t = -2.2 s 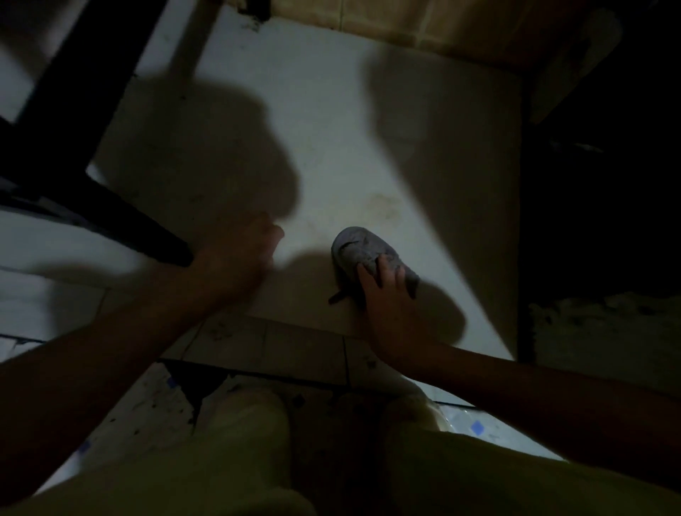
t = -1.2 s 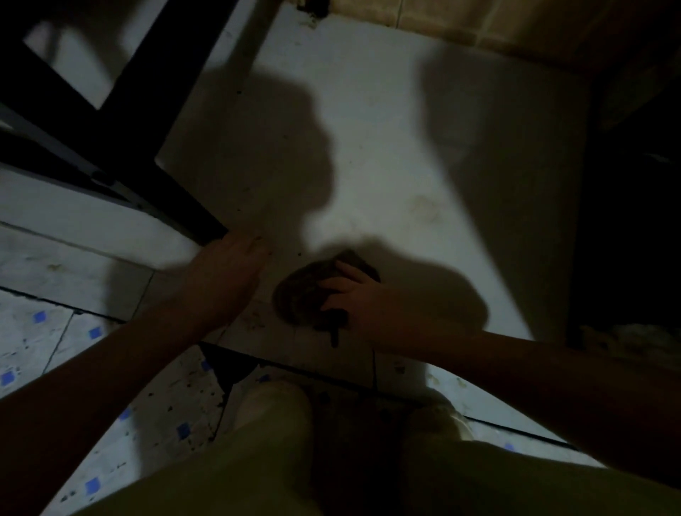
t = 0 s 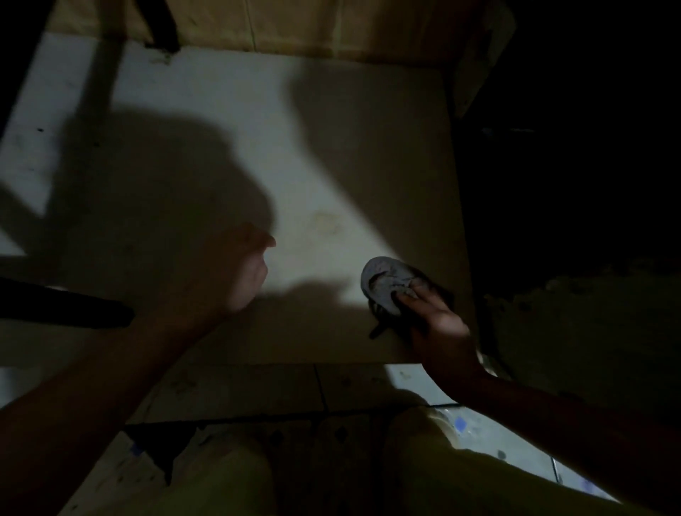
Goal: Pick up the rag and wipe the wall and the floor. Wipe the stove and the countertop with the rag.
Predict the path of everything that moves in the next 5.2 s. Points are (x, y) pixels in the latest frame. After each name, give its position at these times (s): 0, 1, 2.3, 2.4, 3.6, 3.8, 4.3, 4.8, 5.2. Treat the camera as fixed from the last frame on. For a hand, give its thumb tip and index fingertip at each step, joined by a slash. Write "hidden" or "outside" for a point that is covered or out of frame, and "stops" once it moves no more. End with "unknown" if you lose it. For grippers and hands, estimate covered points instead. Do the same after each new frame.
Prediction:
gray rag: (396, 289) (212, 324) hidden hidden hidden hidden hidden hidden hidden
left hand: (251, 263)/(264, 250) outside unknown
right hand: (408, 320)/(397, 293) (222, 359)/(194, 341) unknown

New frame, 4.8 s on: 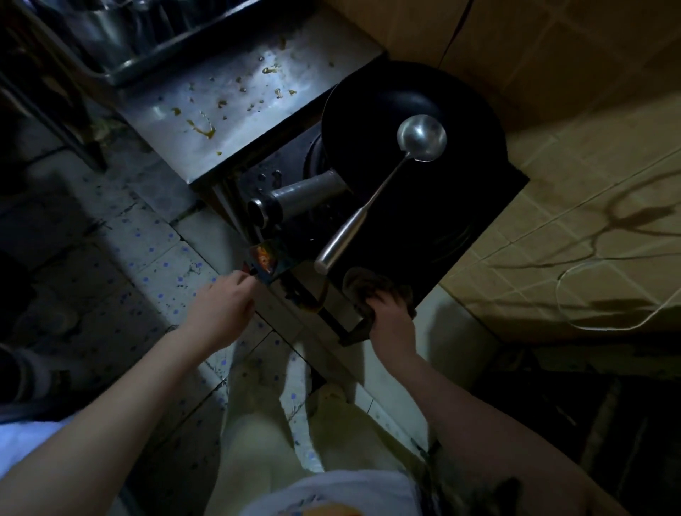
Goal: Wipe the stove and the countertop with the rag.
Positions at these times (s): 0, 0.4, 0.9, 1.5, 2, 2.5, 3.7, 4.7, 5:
gray rag: (372, 291) (388, 286) (346, 277) (279, 195) (273, 184) (273, 172) (199, 117) (202, 122) (163, 95)
left hand: (252, 297)/(257, 284) (217, 260)/(233, 246) (220, 232)/(236, 221) (183, 140)/(203, 139) (177, 114)/(197, 114) (145, 112)/(161, 108) (84, 88)/(99, 86) (78, 89)/(91, 81) (66, 81)/(76, 74)
right hand: (380, 316)/(364, 295) (387, 305)/(386, 288) (341, 300)/(341, 280) (268, 205)/(279, 192) (259, 202)/(271, 180) (261, 183)/(269, 171) (186, 126)/(192, 122) (193, 138)/(200, 125) (152, 122)/(149, 96)

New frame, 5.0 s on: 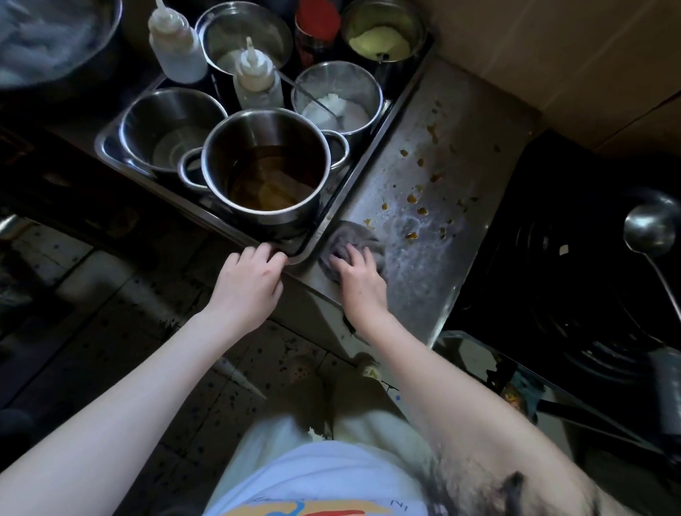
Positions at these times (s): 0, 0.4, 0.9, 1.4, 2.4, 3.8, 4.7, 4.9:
gray rag: (351, 249) (406, 240) (391, 215) (416, 211) (420, 196) (433, 153) (426, 127) (466, 117)
left hand: (270, 284)/(273, 268) (303, 275)/(306, 258) (322, 269)/(325, 253) (343, 254)/(347, 240) (361, 234)/(365, 222) (365, 220)/(368, 207) (407, 162)/(408, 150) (410, 155)/(410, 142)
right hand: (349, 286)/(333, 254) (415, 262)/(402, 245) (392, 238)/(381, 218) (426, 230)/(417, 217) (428, 216)/(418, 205) (441, 164)/(435, 159) (437, 140)/(427, 131) (477, 126)/(470, 118)

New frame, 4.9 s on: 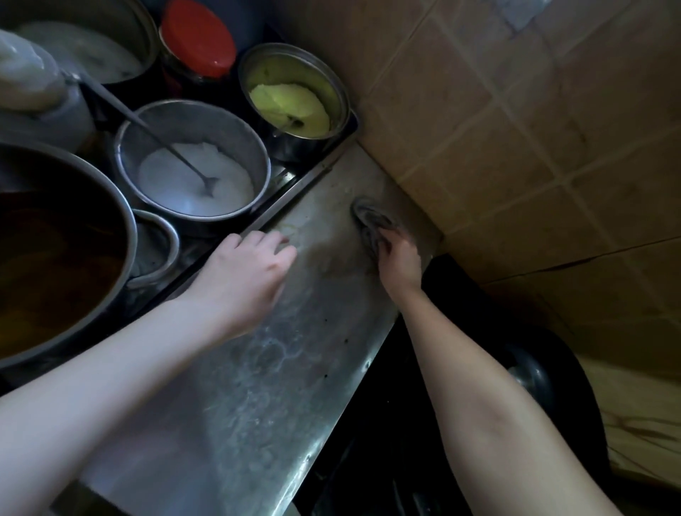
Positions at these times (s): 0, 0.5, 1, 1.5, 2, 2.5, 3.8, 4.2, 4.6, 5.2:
gray rag: (373, 223) (355, 189) (394, 206) (313, 214) (298, 248) (257, 275) (157, 407) (259, 392) (189, 397) (208, 471)
left hand: (286, 271)/(293, 249) (282, 263)/(289, 241) (271, 275)/(278, 254) (240, 297)/(248, 272) (194, 381)/(208, 347) (128, 425)/(145, 390) (36, 477)/(66, 432) (71, 464)/(101, 422) (36, 462)/(65, 419) (74, 462)/(103, 420)
right hand: (382, 238)/(377, 225) (355, 210)/(344, 192) (401, 222)/(395, 209) (310, 242)/(296, 219) (315, 269)/(303, 253) (251, 310)/(235, 286) (147, 470)/(127, 442) (262, 434)/(257, 404) (177, 461)/(165, 411) outside/(199, 499)

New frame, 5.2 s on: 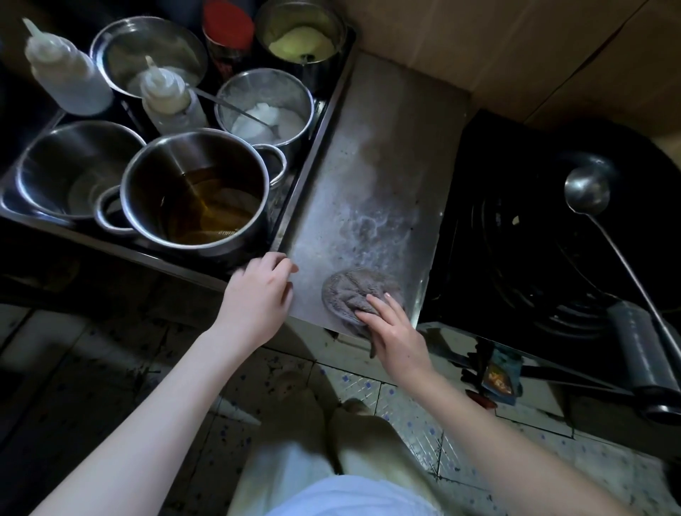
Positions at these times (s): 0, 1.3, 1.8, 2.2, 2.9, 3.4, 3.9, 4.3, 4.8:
gray rag: (359, 298) (311, 249) (343, 149) (352, 114) (365, 78) (338, 148) (313, 236) (308, 272) (308, 249)
left hand: (289, 286)/(291, 268) (275, 288)/(274, 270) (281, 273)/(279, 255) (301, 273)/(298, 252) (340, 226)/(336, 208) (305, 246)/(305, 228) (279, 290)/(280, 273) (268, 302)/(269, 284) (256, 308)/(258, 289)
right hand: (372, 329)/(360, 313) (326, 274)/(310, 257) (341, 156)/(334, 152) (350, 114)/(345, 113) (370, 80)/(362, 78) (340, 164)/(328, 159) (327, 261)/(308, 248) (326, 295)/(309, 283) (310, 281)/(294, 264)

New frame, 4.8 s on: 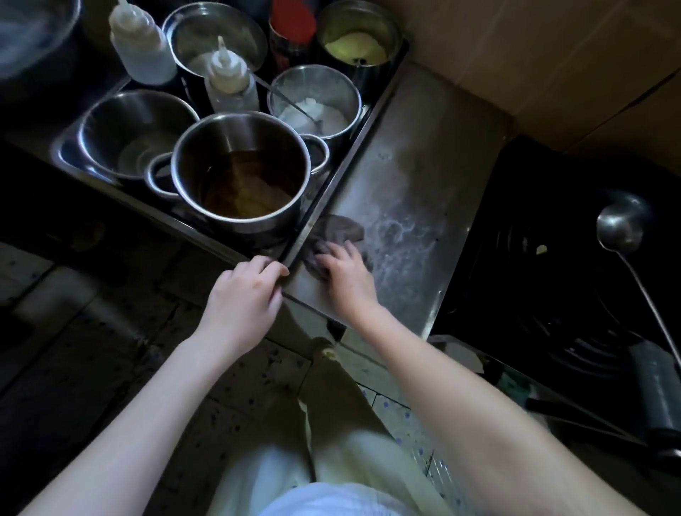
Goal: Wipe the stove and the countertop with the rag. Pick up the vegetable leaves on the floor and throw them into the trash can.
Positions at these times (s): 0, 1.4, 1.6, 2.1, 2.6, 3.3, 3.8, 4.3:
gray rag: (334, 243) (389, 301) (389, 301) (389, 301) hidden hidden hidden hidden
left hand: (279, 289)/(283, 271) (389, 343)/(398, 326) (464, 391)/(479, 372) outside outside outside outside outside
right hand: (331, 274)/(318, 255) (440, 396)/(437, 361) (505, 446)/(504, 409) outside outside outside outside outside

